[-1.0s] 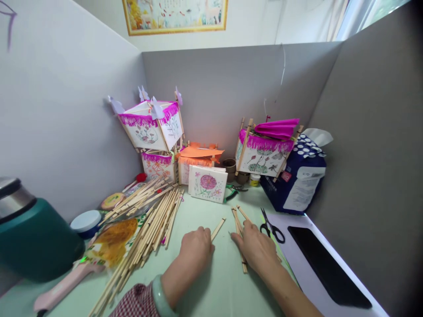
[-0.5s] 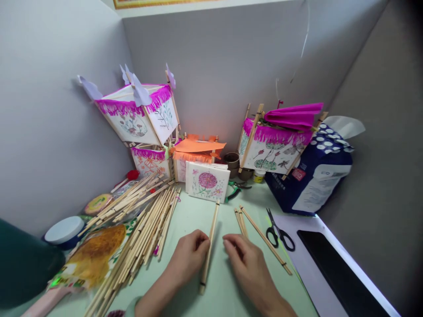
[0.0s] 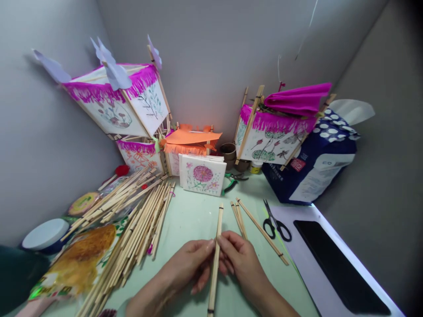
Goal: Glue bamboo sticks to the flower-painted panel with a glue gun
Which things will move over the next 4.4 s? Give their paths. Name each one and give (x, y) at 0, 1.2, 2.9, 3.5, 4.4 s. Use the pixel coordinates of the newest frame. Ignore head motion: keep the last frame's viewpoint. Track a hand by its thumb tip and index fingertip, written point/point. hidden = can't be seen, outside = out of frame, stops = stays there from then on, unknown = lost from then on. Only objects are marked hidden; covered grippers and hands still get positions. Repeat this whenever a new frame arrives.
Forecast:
bamboo stick with black marks: (216, 260) (202, 242) (188, 214) (186, 219) (186, 226)
pink flower-painted panel: (202, 175) (202, 175) (227, 216) (223, 221) (223, 223)
right hand: (218, 232)/(216, 246) (220, 237)/(217, 242) (253, 223)/(250, 218) (249, 224)/(245, 220) (250, 224)/(246, 219)

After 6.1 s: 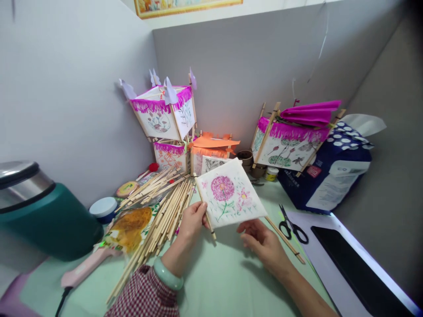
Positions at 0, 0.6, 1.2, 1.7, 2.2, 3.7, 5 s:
bamboo stick with black marks: (206, 209) (219, 220) (224, 233) (226, 234) stops
pink flower-painted panel: (229, 195) (235, 198) (228, 209) (229, 210) (230, 211) (233, 212) (236, 211)
left hand: (211, 202)/(208, 214) (212, 202)/(207, 201) (199, 217)/(202, 219) (201, 223)/(202, 227) (204, 224)/(204, 230) (204, 225)/(204, 227) (59, 278)/(66, 269)
right hand: (240, 233)/(239, 228) (234, 235)/(236, 244) (245, 239)/(243, 243) (258, 242)/(253, 244) (257, 238)/(251, 241) (252, 239)/(245, 238) (250, 239)/(248, 242)

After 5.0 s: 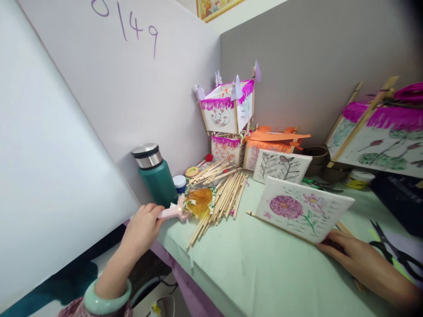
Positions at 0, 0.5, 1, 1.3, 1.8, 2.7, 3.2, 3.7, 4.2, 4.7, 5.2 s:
bamboo stick with black marks: (288, 232) (287, 231) (287, 231) (288, 229) (300, 232) (293, 232) (291, 232) stops
pink flower-painted panel: (299, 210) (300, 209) (292, 206) (291, 209) (292, 209) (292, 205) (292, 206) (292, 205) (286, 195) (278, 189) (275, 186)
pink glue gun: (174, 211) (209, 237) (265, 279) (325, 287) (316, 303) (331, 305) (343, 311) outside outside (354, 257) (373, 231)
right hand: (318, 242)/(313, 246) (318, 241)/(315, 245) (319, 243)/(314, 243) (320, 244)/(307, 237) (321, 244)/(310, 241) (305, 316)/outside outside outside (380, 304)/outside (331, 253)/(327, 261) (341, 232)/(347, 255)

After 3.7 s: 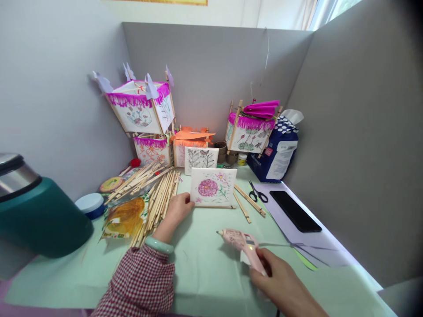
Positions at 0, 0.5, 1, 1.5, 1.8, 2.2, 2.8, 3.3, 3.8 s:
bamboo stick with black marks: (213, 207) (193, 205) stops
pink flower-painted panel: (213, 187) (208, 181) (202, 178) (199, 176) stops
pink glue gun: (246, 245) (269, 219) (245, 206) (248, 186) (230, 200) (218, 208) (216, 208) (217, 208) (221, 209)
right hand: (254, 270)/(249, 263) (253, 224)/(254, 238) (234, 209)/(235, 215) (235, 193)/(240, 206) (222, 201)/(220, 211) (211, 205)/(211, 219) (206, 206)/(209, 221) (206, 206)/(209, 222) (210, 207)/(214, 223)

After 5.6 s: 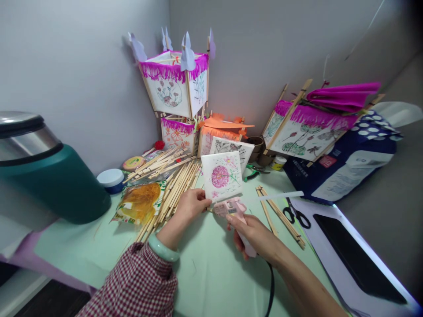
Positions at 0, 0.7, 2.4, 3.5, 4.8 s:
pink glue gun: (235, 212) (233, 211) (259, 220) (291, 233) (293, 237)
right hand: (226, 214)/(230, 231) (225, 212)/(230, 229) (250, 222)/(256, 241) (281, 229)/(281, 252) (286, 233)/(283, 255)

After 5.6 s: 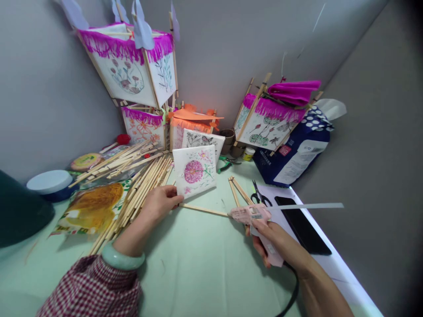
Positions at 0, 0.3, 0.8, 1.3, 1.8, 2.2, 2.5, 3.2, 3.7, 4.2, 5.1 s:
pink glue gun: (255, 219) (256, 220) (260, 219) (261, 220) (261, 219) (259, 220) (259, 220) (258, 220) (250, 217) (237, 218) (230, 212)
right hand: (251, 218)/(248, 236) (251, 218)/(248, 236) (254, 218)/(252, 236) (254, 219)/(252, 237) (256, 218)/(252, 237) (252, 220)/(252, 239) (251, 220)/(253, 239) (250, 221)/(251, 242) (241, 219)/(244, 237) (231, 217)/(234, 237) (221, 211)/(227, 231)

